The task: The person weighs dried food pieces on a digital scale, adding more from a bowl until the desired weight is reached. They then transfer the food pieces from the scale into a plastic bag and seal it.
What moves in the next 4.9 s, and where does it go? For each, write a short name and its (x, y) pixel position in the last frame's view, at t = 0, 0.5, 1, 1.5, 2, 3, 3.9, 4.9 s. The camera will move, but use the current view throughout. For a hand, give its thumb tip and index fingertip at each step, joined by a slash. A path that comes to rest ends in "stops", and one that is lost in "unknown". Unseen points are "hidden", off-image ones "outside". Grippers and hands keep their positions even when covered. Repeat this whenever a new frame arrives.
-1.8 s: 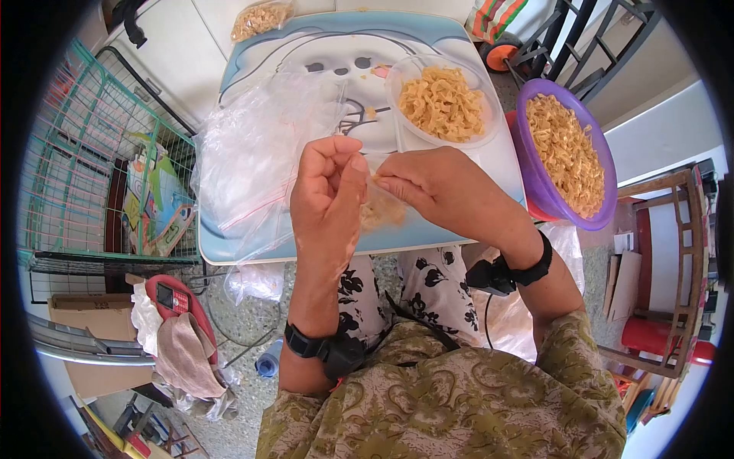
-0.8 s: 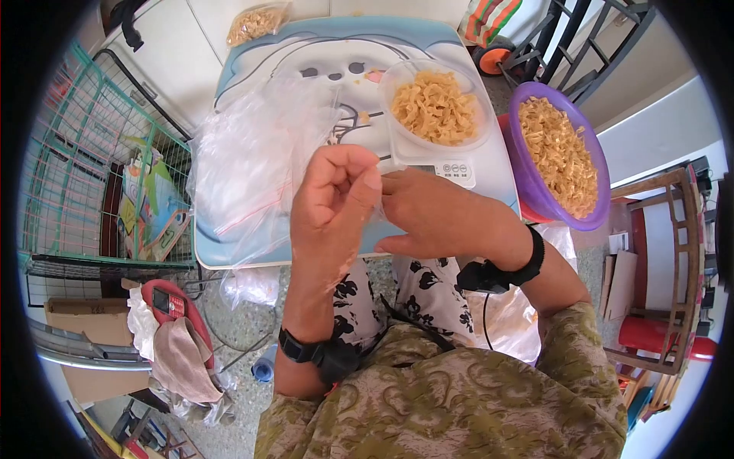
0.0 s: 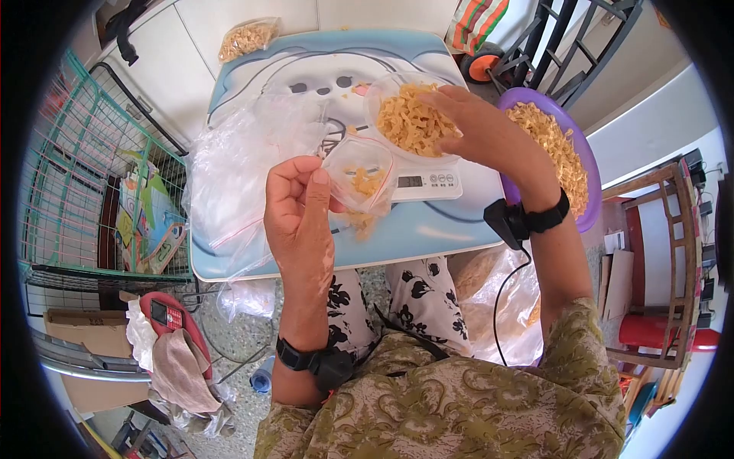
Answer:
clear zip bag with red seal: (362, 193) (363, 193) (364, 193) (353, 200) (354, 201) (352, 202) (352, 204) (351, 208)
handful of dried yellow food strips: hidden (434, 111) (435, 86) (439, 81) (438, 119) (451, 83) (371, 151) (349, 180)
right hand: (446, 134)/(428, 93) (447, 122)/(436, 103) (448, 93)/(446, 82) (448, 91)/(445, 83) (440, 131)/(427, 87) (463, 80)/(459, 71) (398, 165)/(396, 143) (363, 187)/(350, 170)

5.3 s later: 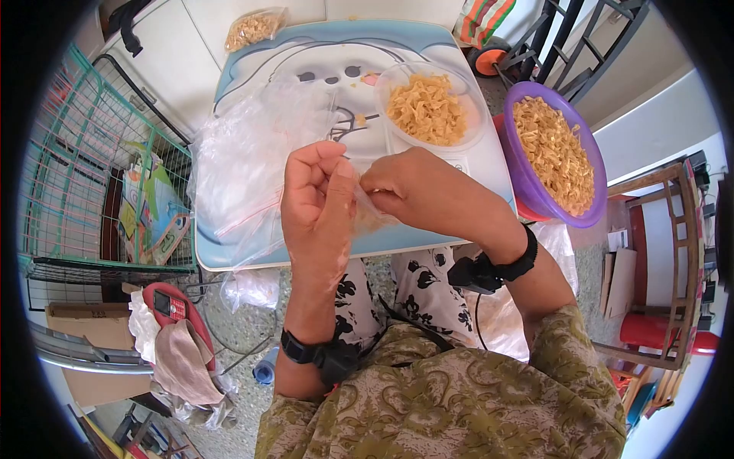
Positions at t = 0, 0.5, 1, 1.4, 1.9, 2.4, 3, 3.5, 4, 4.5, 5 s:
clear zip bag with red seal: (366, 207) (355, 201) (366, 209) (356, 206) (351, 211) (354, 204) (371, 183) stops
handful of dried yellow food strips: hidden hidden hidden hidden hidden hidden hidden (414, 113) (442, 78) (452, 67) (456, 72)
left hand: (344, 163)/(337, 147) (331, 159)/(323, 145) (336, 160)/(326, 145) (326, 159)/(317, 144) (325, 160)/(316, 147) (331, 160)/(324, 147) stops
right hand: (374, 194)/(379, 195) (375, 200)/(368, 193) (377, 177)/(385, 167) (380, 216)/(380, 196) (375, 224)/(361, 190) (382, 215)/(378, 201) (424, 122)/(405, 84) (425, 118)/(413, 103) (454, 77)/(451, 65) (476, 65)/(468, 59) (479, 71)/(469, 65)

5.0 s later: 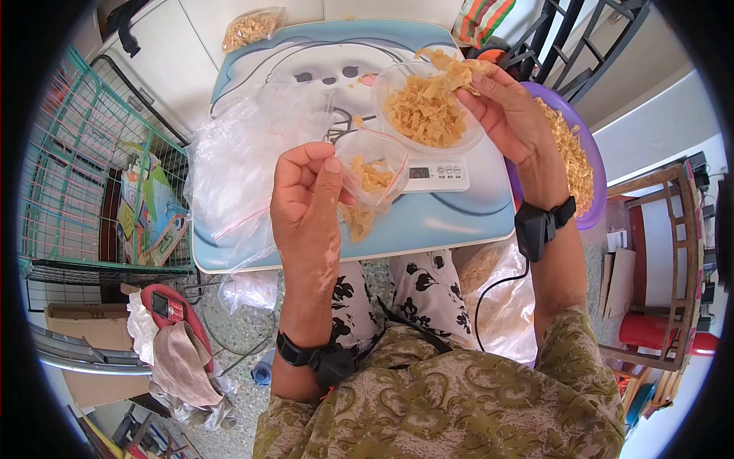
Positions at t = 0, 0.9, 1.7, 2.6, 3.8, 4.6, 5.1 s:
clear zip bag with red seal: (369, 187) (364, 198) (369, 203) (359, 207) (347, 205) (366, 190) (363, 191)
handful of dried yellow food strips: (454, 72) (369, 165) (373, 183) (361, 179) hidden hidden hidden
left hand: (334, 158)/(331, 145) (337, 157)/(329, 144) (355, 164)/(349, 152) (337, 163)/(331, 152) (327, 168)/(319, 157) (326, 159)/(321, 149) (324, 160)/(319, 149)
right hand: (478, 72)/(467, 65) (392, 166)/(385, 144) (390, 184)/(382, 172) (375, 186)/(383, 176) (386, 226)/(371, 202) (420, 106)/(427, 72) (443, 93)/(444, 81)

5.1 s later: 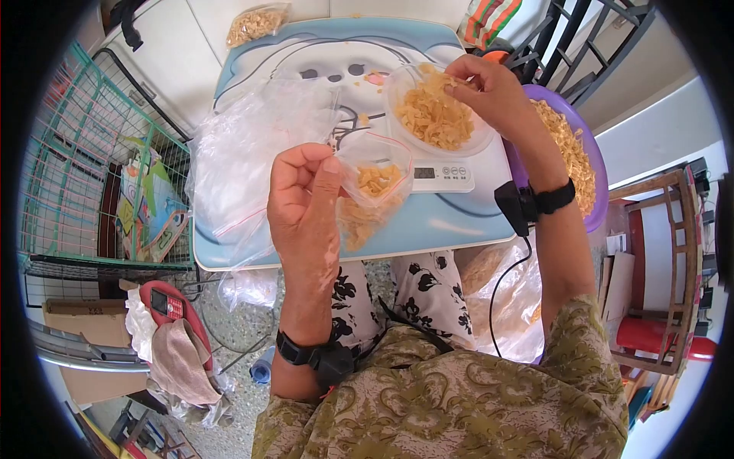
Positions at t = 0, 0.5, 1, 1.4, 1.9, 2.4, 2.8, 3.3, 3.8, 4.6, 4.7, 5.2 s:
clear zip bag with red seal: (372, 190) (374, 191) (375, 189) (380, 191) (381, 190) (382, 189) (381, 198) (378, 206) (369, 210) (364, 204) (370, 197) (380, 186)
handful of dried yellow food strips: (437, 84) (447, 118) (438, 120) (453, 79) (471, 61) (454, 96) (384, 167) (385, 187) hidden hidden hidden hidden
left hand: (333, 158)/(327, 147) (336, 159)/(330, 148) (337, 158)/(332, 148) (342, 155)/(335, 147) (345, 156)/(339, 146) (351, 154)/(343, 145) (352, 156)/(345, 147) (356, 160)/(349, 151) (351, 165)/(344, 154) (340, 160)/(336, 149) stops
right hand: (451, 94)/(452, 81) (456, 124)/(446, 95) (453, 123)/(437, 108) (463, 94)/(455, 76) (485, 68)/(472, 58) (480, 98)/(454, 76) (414, 163)/(393, 149) (407, 189)/(398, 181) (384, 191)/(384, 176) (394, 228)/(381, 205) (411, 206)/(394, 181) (452, 138)/(437, 98)

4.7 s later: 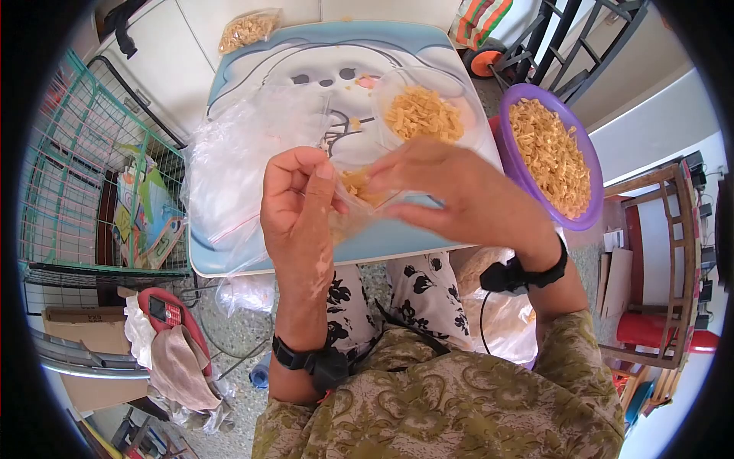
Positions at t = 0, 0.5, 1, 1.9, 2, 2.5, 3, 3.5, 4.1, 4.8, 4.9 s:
clear zip bag with red seal: (359, 201) (369, 190) (368, 189) (374, 187) (374, 187) (377, 187) (379, 185) (367, 202) (364, 200) (358, 194) (354, 187)
handful of dried yellow food strips: hidden (435, 119) (449, 108) (453, 73) (453, 72) (464, 56) (438, 74) (367, 182) (368, 171) (357, 171) hidden
left hand: (326, 166)/(323, 155) (328, 162)/(326, 153) (330, 163)/(326, 153) (337, 162)/(331, 153) (336, 161)/(330, 152) (339, 159)/(333, 150) (342, 159)/(336, 149) (335, 160)/(329, 149) (331, 169)/(325, 160) (330, 164)/(324, 154) (317, 161)/(311, 153)
right hand: (400, 209)/(383, 185) (443, 140)/(427, 100) (452, 109)/(446, 94) (469, 74)/(463, 67) (469, 71)/(462, 65) (482, 60)/(476, 53) (458, 79)/(448, 62) (391, 179)/(376, 161) (395, 175)/(378, 153) (365, 158)/(358, 150) (375, 149)/(366, 135)

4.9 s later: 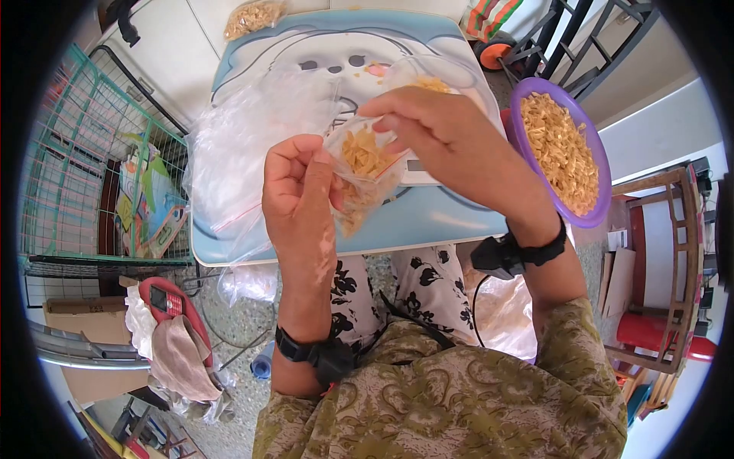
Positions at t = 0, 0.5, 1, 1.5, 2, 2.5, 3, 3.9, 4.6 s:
clear zip bag with red seal: (365, 174) (366, 196) (370, 175) (372, 174) (377, 173) (379, 172) (381, 171) (374, 185) (363, 191)
handful of dried yellow food strips: hidden hidden hidden (415, 108) (445, 91) (463, 66) (468, 74) (371, 167) (355, 162)
left hand: (327, 147)/(320, 139) (349, 152)/(339, 139) (328, 150)/(324, 139) (333, 149)/(329, 138) (340, 149)/(336, 139) unknown
right hand: (389, 136)/(378, 121) (382, 213)/(369, 194) (444, 116)/(429, 91) (429, 115)/(417, 100) (456, 84)/(455, 76) (488, 59)/(479, 50) (485, 69)/(476, 59) (390, 163)/(374, 151) (375, 170)/(363, 157)

